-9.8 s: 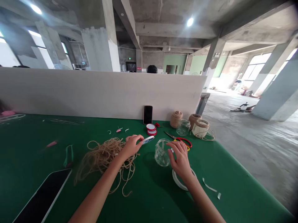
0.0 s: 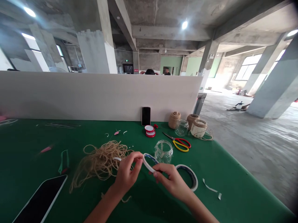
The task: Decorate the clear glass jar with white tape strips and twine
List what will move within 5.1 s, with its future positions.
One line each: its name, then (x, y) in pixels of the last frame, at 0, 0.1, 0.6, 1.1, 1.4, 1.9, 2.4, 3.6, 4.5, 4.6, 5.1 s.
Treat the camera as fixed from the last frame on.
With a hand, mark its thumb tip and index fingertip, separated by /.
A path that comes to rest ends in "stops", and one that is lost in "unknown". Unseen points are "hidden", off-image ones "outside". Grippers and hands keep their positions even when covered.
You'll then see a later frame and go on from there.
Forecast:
thin white tape roll: (151, 164) (151, 165) (154, 167) (155, 178) (177, 192) (183, 190) (185, 187) (189, 148) (184, 148) (183, 147) (180, 146)
left hand: (141, 160)/(143, 157) (143, 169)/(145, 163) (143, 172)/(146, 171) (146, 168)/(148, 170) (160, 155)/(161, 157) (166, 152)/(166, 155) (165, 151)/(165, 153) (155, 147)/(154, 149) (157, 149)/(158, 151) stops
right hand: (154, 173)/(150, 177) (152, 175)/(148, 178) (148, 178)/(146, 181) (154, 188)/(151, 193) (176, 203)/(169, 193) (177, 199)/(173, 184) (181, 197)/(176, 183) (185, 157)/(182, 152) (181, 154)/(177, 151) stops

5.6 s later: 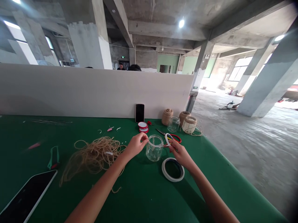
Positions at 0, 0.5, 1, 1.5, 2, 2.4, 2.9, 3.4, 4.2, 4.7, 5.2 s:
thin white tape roll: (169, 141) (169, 142) (171, 140) (171, 139) (175, 147) (178, 153) (179, 148) (177, 139) (173, 132) (170, 131) (163, 132)
left hand: (148, 139)/(147, 141) (150, 142)/(153, 139) (154, 147)/(154, 150) (152, 149)/(155, 149) (150, 145)/(154, 150) (149, 145)/(154, 149) (149, 146)/(151, 152) (151, 145)/(153, 151) (151, 146)/(151, 153) (152, 146)/(153, 152) (151, 146)/(154, 151)
right hand: (170, 147)/(167, 145) (169, 147)/(166, 145) (169, 146)/(166, 147) (168, 144)/(165, 145) (172, 152)/(168, 151) (172, 160)/(168, 159) (173, 152)/(170, 151) (172, 143)/(169, 141) (169, 138)/(166, 136) (165, 136)/(163, 133) (160, 136)/(156, 134)

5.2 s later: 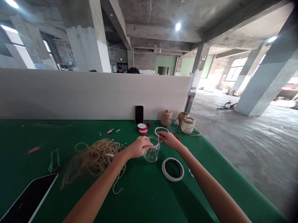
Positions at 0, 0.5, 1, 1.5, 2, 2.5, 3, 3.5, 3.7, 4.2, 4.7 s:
thin white tape roll: (162, 133) (161, 138) (165, 141) (167, 139) (169, 144) (170, 140) (165, 138) (163, 137) (164, 136) (163, 141) (165, 142)
right hand: (160, 137)/(156, 134) (160, 140)/(157, 140) (162, 145)/(159, 142) (162, 147)/(159, 143) (163, 150)/(161, 149) (163, 146)/(161, 144) (160, 143)/(158, 141) (159, 143)/(157, 141) (159, 143)/(157, 139) (159, 145)/(158, 142) (159, 147)/(160, 145)

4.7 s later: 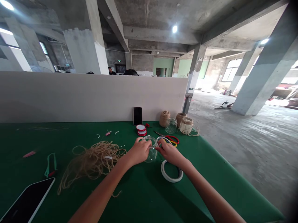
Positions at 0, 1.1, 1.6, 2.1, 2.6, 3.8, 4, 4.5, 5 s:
right hand: (157, 148)/(158, 146) (158, 144)/(157, 140) (156, 143)/(157, 142) (159, 146)/(159, 141) (157, 143)/(157, 139) (155, 147)/(155, 142) (155, 146)/(154, 143) (157, 144)/(156, 137) (159, 144)/(160, 145)

